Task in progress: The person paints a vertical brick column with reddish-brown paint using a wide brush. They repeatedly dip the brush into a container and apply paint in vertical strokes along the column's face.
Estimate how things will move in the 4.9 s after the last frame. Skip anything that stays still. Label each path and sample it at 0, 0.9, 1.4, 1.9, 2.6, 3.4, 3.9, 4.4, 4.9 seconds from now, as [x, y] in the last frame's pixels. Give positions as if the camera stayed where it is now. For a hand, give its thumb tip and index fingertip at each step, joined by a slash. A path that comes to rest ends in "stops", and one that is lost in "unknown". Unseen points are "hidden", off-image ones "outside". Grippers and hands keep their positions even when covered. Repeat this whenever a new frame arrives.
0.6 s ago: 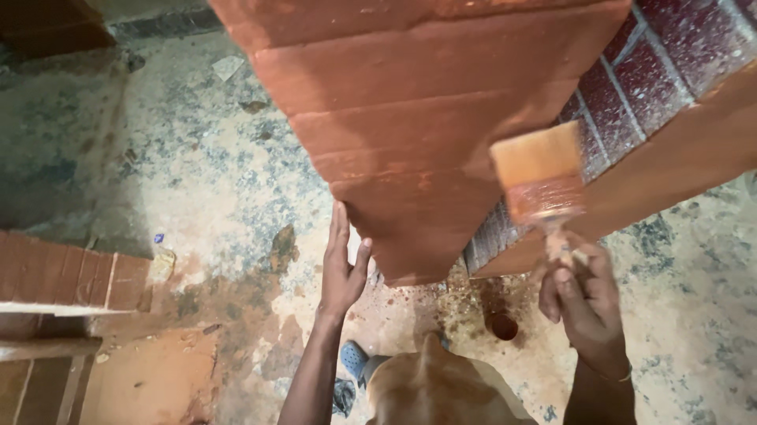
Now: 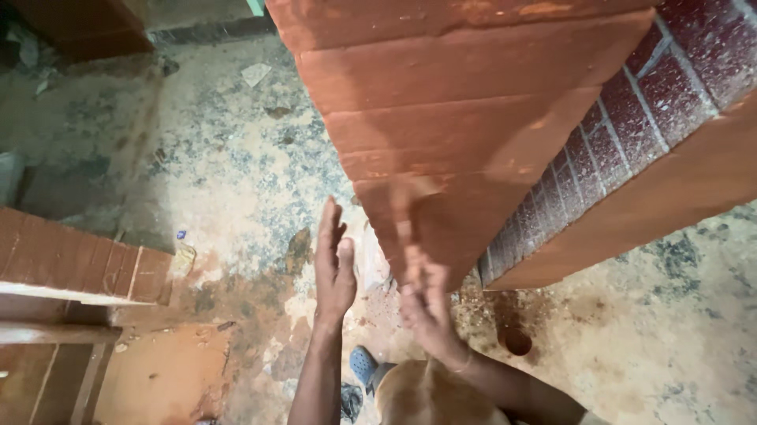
wide paint brush: [405, 218] [507, 209] [466, 234] [434, 248] [529, 240] [584, 226] [392, 199] [588, 209] [486, 257]
left hand: [347, 236]/[331, 201] [367, 228]/[358, 189] [367, 227]/[354, 196] [372, 229]/[359, 196] [371, 239]/[362, 203] [347, 237]/[342, 188] [305, 232]/[310, 191] [348, 234]/[350, 194] [354, 229]/[353, 191]
right hand: [409, 286]/[416, 262] [468, 270]/[485, 252] [482, 284]/[477, 264] [433, 288]/[426, 282] [514, 288]/[520, 280] [542, 285]/[562, 267] [424, 274]/[419, 247] [561, 271]/[574, 247] [488, 297]/[493, 278]

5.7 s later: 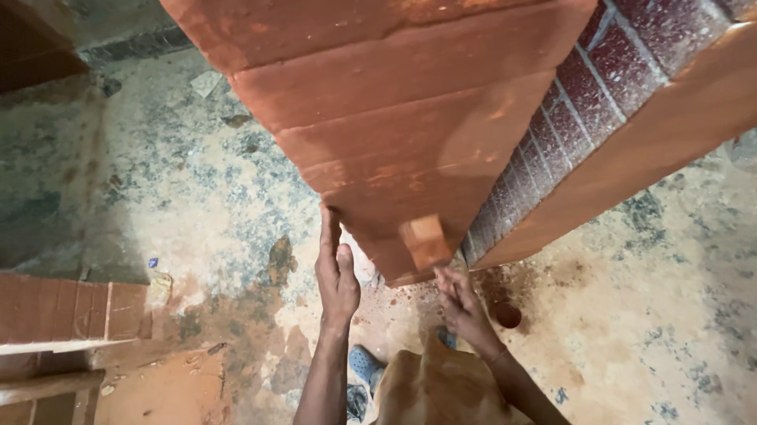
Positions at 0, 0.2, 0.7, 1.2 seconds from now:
wide paint brush: [428, 247] [435, 254] [421, 162] [370, 263]
left hand: [343, 241]/[323, 205] [345, 243]/[326, 208] [346, 245]/[327, 210] [315, 249]/[309, 215]
right hand: [443, 298]/[442, 270] [446, 293]/[441, 272] [451, 268]/[457, 226] [392, 300]/[384, 272]

